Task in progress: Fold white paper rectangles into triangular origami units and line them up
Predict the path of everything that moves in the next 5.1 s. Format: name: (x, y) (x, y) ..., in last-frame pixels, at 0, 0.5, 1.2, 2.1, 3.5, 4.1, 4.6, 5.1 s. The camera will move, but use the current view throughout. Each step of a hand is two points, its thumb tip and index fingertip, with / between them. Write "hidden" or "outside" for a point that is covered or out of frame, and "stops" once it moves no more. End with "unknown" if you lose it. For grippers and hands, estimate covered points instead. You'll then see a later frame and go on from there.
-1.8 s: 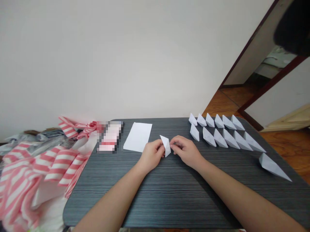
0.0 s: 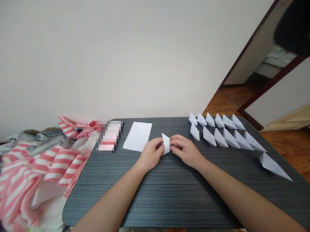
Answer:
white origami paper boat: (166, 144) (169, 149) (169, 148) (173, 128) (259, 168) stops
left hand: (165, 146)/(171, 141) (167, 148)/(173, 150) (161, 139)/(163, 139) (165, 143)/(163, 148) (165, 145)/(163, 150) (165, 146)/(163, 150) (144, 131)/(146, 128) (130, 146)/(131, 143)
right hand: (172, 147)/(168, 147) (172, 147)/(168, 140) (176, 144)/(176, 145) (180, 136)/(179, 138) (272, 185)/(269, 180) (273, 185)/(277, 177) (200, 171)/(194, 163) (173, 150)/(169, 147)

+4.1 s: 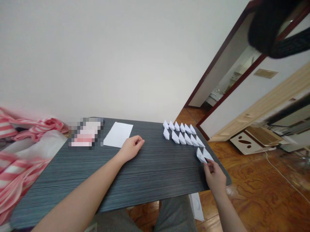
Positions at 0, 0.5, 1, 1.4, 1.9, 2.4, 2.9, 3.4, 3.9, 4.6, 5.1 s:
white paper sheet: (118, 135) (118, 135) (121, 135) (122, 133) (148, 137) (147, 140) (147, 147) (147, 144) (149, 141) (149, 141) (151, 147)
left hand: (145, 141)/(143, 145) (130, 127)/(131, 125) (114, 140)/(114, 138) (126, 141)/(122, 139) (147, 135)/(151, 140) (146, 133)/(148, 134) (141, 136)/(144, 135) (143, 137)/(141, 134) (144, 137)/(144, 140) (144, 138)/(143, 141) (145, 142)/(144, 146)
right hand: (206, 164)/(208, 161) (169, 160)/(165, 155) (150, 146)/(147, 144) (150, 144)/(146, 145) (154, 137)/(150, 135) (153, 137)/(153, 132) (155, 138)/(151, 137) (160, 135)/(156, 130) (155, 138)/(155, 133) (157, 137)/(156, 130) (146, 138)/(144, 137)

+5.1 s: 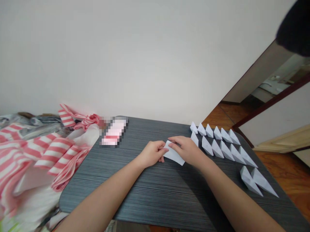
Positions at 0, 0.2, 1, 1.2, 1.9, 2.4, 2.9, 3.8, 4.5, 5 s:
white paper sheet: (175, 153) (175, 153) (174, 152) (170, 150) (169, 139) (170, 147) (167, 145) (167, 146) (167, 146) (166, 151)
left hand: (169, 149)/(167, 153) (168, 150)/(168, 153) (165, 145)/(166, 149) (164, 142)/(165, 146) (164, 141)/(165, 145) (163, 142)/(167, 141) (163, 141)/(164, 138) (163, 140)/(163, 139) (162, 140)/(163, 139) (168, 147)/(170, 146)
right hand: (170, 144)/(167, 142) (169, 142)/(168, 145) (177, 145)/(178, 151) (178, 147)/(179, 156) (176, 143)/(173, 149) (177, 146)/(171, 141) (180, 142)/(172, 139) (172, 150)/(170, 148) (173, 148)/(173, 152) (170, 153)/(171, 158)

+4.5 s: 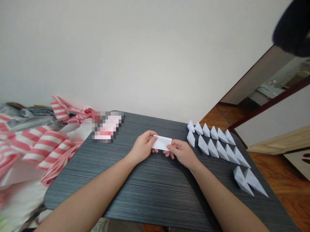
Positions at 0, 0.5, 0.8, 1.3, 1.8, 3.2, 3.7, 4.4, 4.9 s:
white paper sheet: (162, 143) (161, 149) (161, 151) (162, 152) (162, 152) (161, 149) (162, 145) (161, 149) (163, 145)
left hand: (158, 137)/(158, 137) (163, 144)/(165, 144) (163, 145)/(165, 149) (163, 145)/(164, 150) (164, 145)/(165, 149) (160, 139)/(159, 145) (158, 137)/(158, 143) (160, 139)/(160, 143) (159, 139)/(160, 144)
right hand: (168, 146)/(168, 150) (165, 150)/(165, 155) (166, 148)/(164, 149) (169, 145)/(167, 149) (168, 145)/(167, 149) (170, 144)/(169, 149) (172, 142)/(171, 149) (169, 146)/(169, 153) (174, 140)/(171, 148)

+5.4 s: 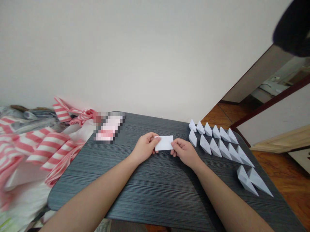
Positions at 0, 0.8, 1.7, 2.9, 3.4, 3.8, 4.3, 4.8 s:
left hand: (160, 138)/(161, 140) (162, 141)/(162, 144) (162, 141)/(162, 144) (167, 149)/(166, 149) (166, 147)/(164, 149) (166, 147)/(164, 151) (166, 147)/(164, 148) (166, 146)/(164, 147)

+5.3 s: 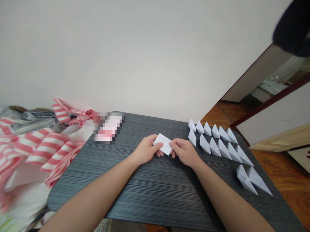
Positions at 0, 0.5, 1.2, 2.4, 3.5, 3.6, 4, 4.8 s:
left hand: (164, 144)/(164, 143) (162, 140)/(162, 133) (163, 143)/(164, 146) (164, 144)/(164, 143) (162, 144)/(165, 143) (162, 144)/(165, 142) (163, 146)/(166, 144) (164, 147)/(164, 142)
right hand: (170, 143)/(171, 151) (173, 145)/(168, 144) (172, 146)/(165, 140) (171, 145)/(171, 153) (170, 144)/(168, 151) (170, 145)/(169, 152) (170, 145)/(168, 149) (171, 144)/(169, 148)

